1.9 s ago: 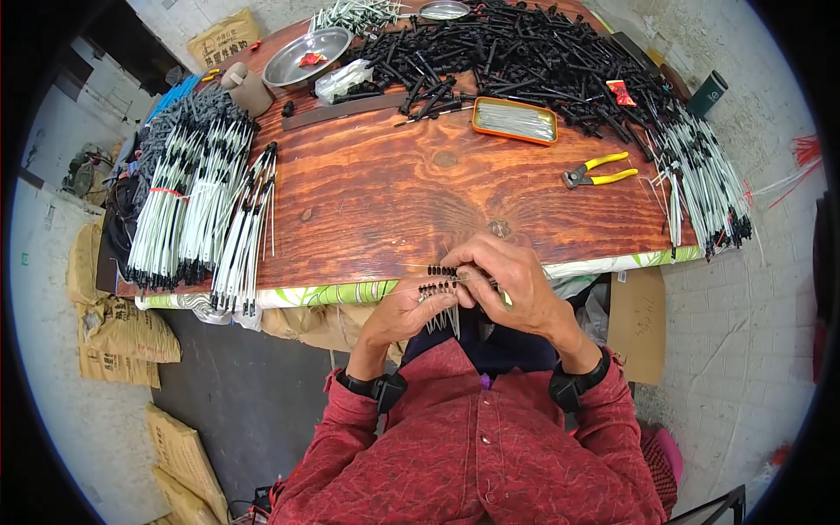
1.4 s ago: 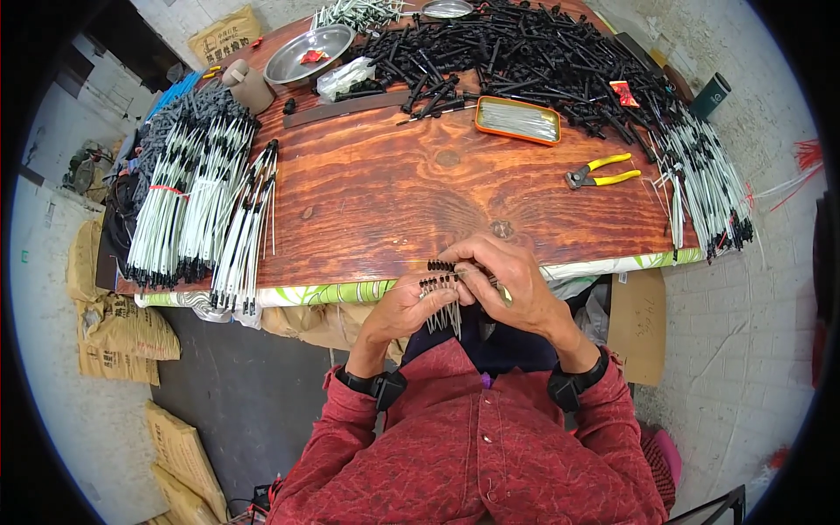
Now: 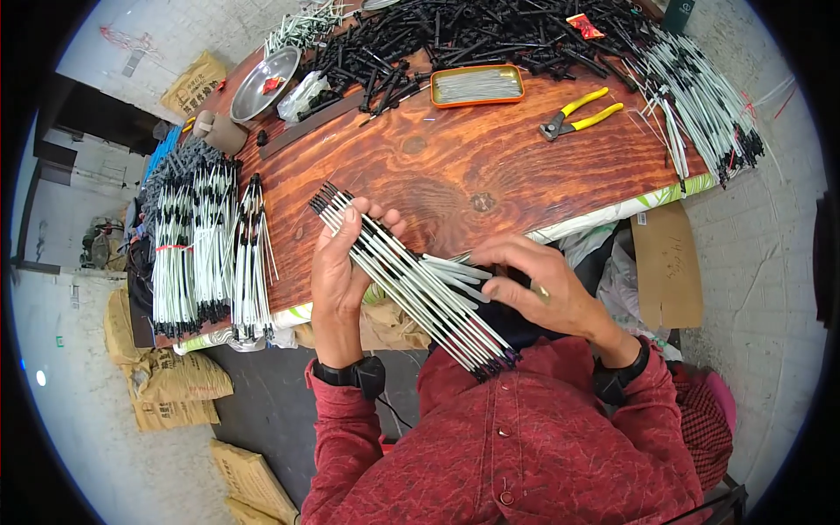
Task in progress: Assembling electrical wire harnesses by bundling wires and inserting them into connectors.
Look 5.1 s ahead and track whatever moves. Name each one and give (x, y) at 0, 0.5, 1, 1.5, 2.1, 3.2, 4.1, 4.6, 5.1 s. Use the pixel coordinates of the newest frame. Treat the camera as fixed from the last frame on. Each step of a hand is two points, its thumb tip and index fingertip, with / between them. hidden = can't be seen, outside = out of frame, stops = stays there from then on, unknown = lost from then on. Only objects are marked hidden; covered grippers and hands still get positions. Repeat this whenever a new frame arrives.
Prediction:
bundle of white rods with black tips: (413, 282) (340, 255) (426, 238) (425, 240) (419, 223) (417, 219) (426, 214) (419, 224) (422, 223)
left hand: (350, 209)/(365, 205) (301, 239)/(339, 232) (440, 285)/(451, 286) (455, 290)/(463, 284) (448, 280)/(451, 271) (445, 278)/(452, 275) (446, 278)/(454, 253) (415, 279)/(401, 212) (460, 317)/(422, 201)
right hand: (485, 292)/(473, 255) (402, 274)/(408, 290) (477, 231)/(454, 236) (416, 174)/(400, 189) (459, 278)/(428, 243) (433, 294)/(403, 248) (428, 289)/(398, 257) (416, 290)/(413, 257) (427, 292)/(425, 261)

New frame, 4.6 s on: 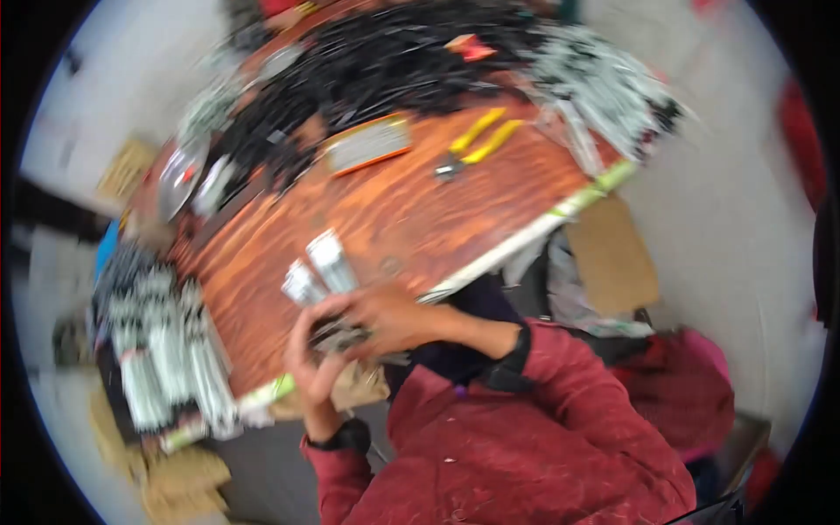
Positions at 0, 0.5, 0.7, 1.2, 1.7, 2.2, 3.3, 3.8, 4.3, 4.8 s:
bundle of white rods with black tips: (333, 302) (336, 300) (343, 302) (349, 305) (350, 298) (355, 298) (360, 328) (361, 323) stops
left hand: (341, 356)/(312, 297) (396, 376)/(330, 280) (401, 371)/(348, 283) (394, 355)/(377, 308) (391, 357)/(378, 320) (392, 340)/(389, 318) (385, 345)/(392, 336) (392, 352)/(395, 335) (390, 352)/(392, 339) (396, 354)/(395, 343)
right hand: (349, 362)/(339, 331) (358, 362)/(349, 334) (364, 365)/(346, 343) (365, 361)/(341, 341) (371, 369)/(333, 347) (391, 335)/(347, 298) (297, 271)/(307, 293) (317, 284)/(317, 287) (369, 145)/(371, 139) (373, 133)/(373, 130)

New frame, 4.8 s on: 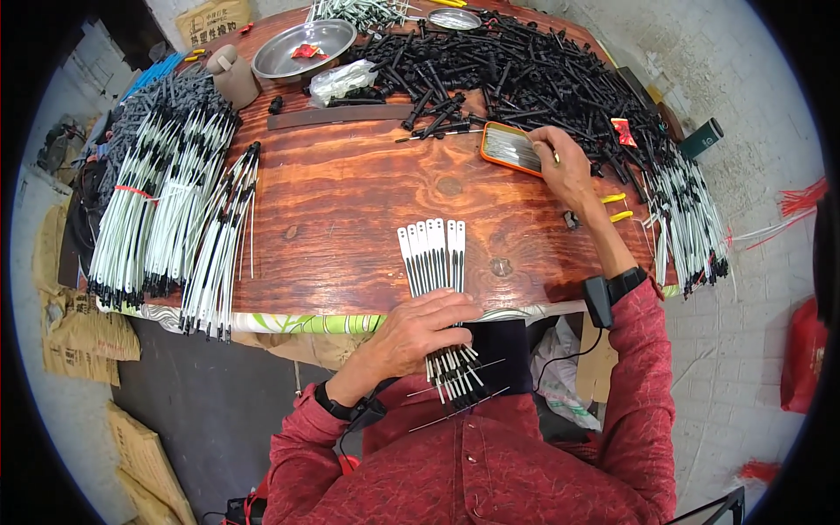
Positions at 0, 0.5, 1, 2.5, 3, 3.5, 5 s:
right hand: (534, 146)/(532, 142) (500, 262)/(474, 245) (501, 265)/(477, 247) (475, 268)/(454, 245) (473, 260)/(452, 244) (472, 255)/(451, 244) (468, 254)/(446, 246)

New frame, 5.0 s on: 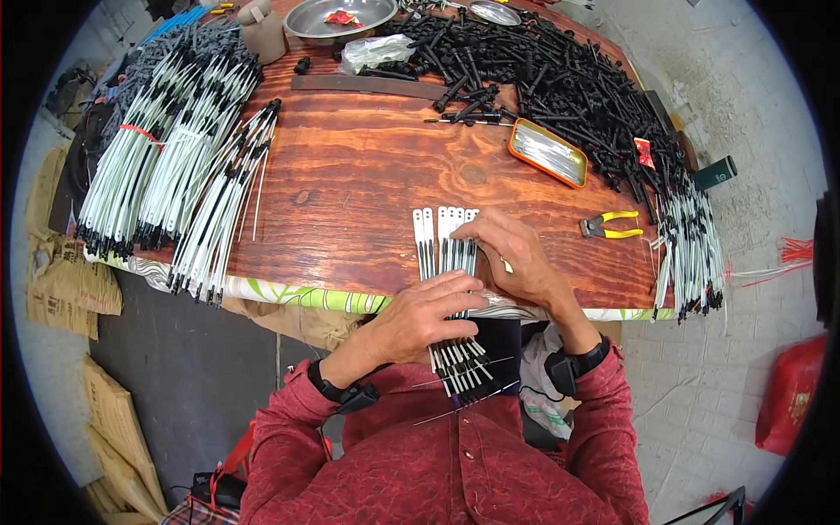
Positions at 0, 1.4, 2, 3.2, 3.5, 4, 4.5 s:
right hand: (485, 246)/(464, 235) (472, 249)/(449, 238) (468, 246)/(444, 238) (450, 249)/(433, 241) (452, 246)/(440, 242) (492, 247)/(485, 237) (480, 247)/(478, 238)

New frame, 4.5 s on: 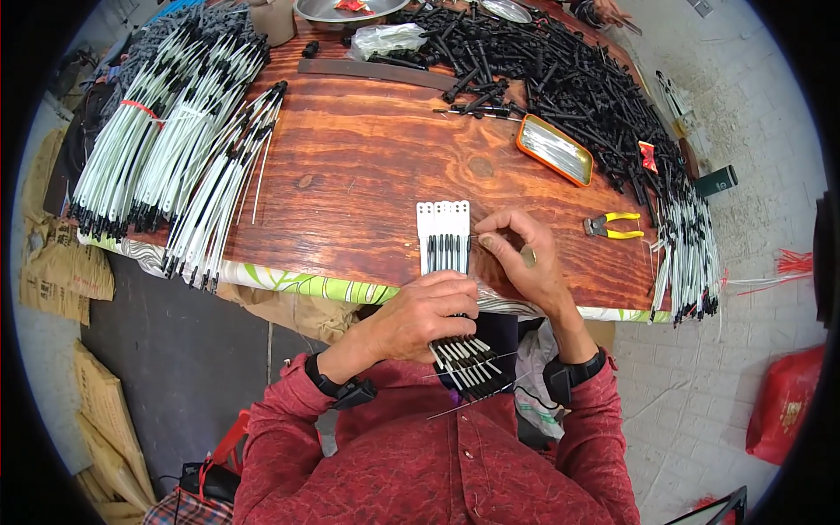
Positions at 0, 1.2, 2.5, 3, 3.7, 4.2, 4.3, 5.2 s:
bundle of white rods with black tips: (449, 294) (451, 297) (444, 389) (472, 354) (502, 360) (511, 358) (510, 363) (525, 351)
thin metal wire: (475, 235) hidden (428, 337) hidden hidden hidden hidden hidden
left hand: (457, 346)/(471, 330) (455, 350)/(473, 333) (463, 413)/(473, 405) (476, 360)/(470, 318) (510, 340)/(509, 311) (533, 314)/(534, 317) (535, 316)/(534, 319) (487, 301)/(490, 278)
right hand: (485, 239)/(483, 230) (448, 243)/(432, 232) (475, 347)/(457, 329) (476, 353)/(452, 333) (502, 346)/(478, 339) (518, 340)/(477, 336) (522, 335)/(475, 334) (529, 328)/(507, 337)

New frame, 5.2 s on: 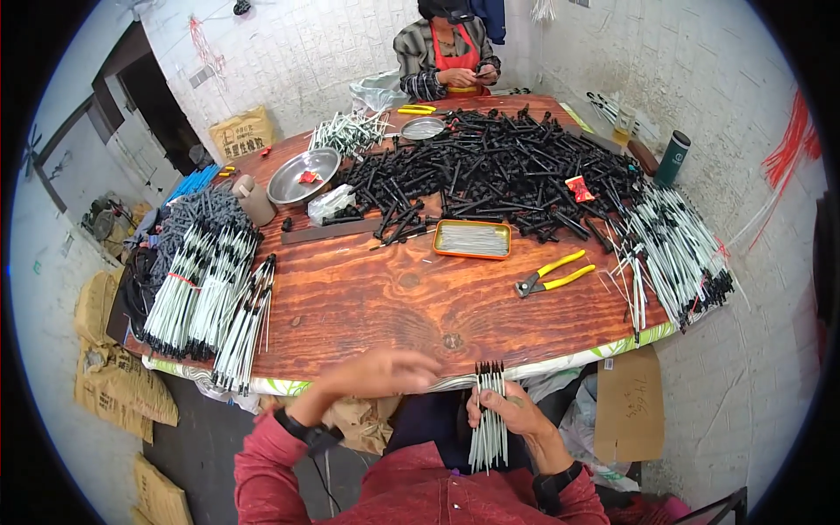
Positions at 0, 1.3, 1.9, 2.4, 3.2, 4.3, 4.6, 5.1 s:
bundle of white rods with black tips: (490, 415) (522, 407) (522, 408) (523, 407) (520, 409) (513, 414) (508, 413) (485, 415)
black plastic tube connector: hidden hidden hidden (485, 217) (436, 208) (407, 278) stops
black plastic tube connector: hidden hidden hidden hidden hidden (431, 204) (421, 230) (444, 355)
left hand: (428, 378)/(439, 361) (469, 213)/(473, 206) (425, 206)/(433, 199) (471, 211)/(472, 195) (421, 217)/(417, 209) (424, 216)/(424, 208) (412, 235)/(417, 223) (437, 358)/(448, 336)
right hand: (483, 394)/(472, 406) (519, 389)/(507, 405) (519, 389)/(506, 406) (520, 390)/(507, 407) (520, 388)/(504, 408) (511, 393)/(497, 412) (501, 396)/(492, 411) (477, 400)/(468, 411)

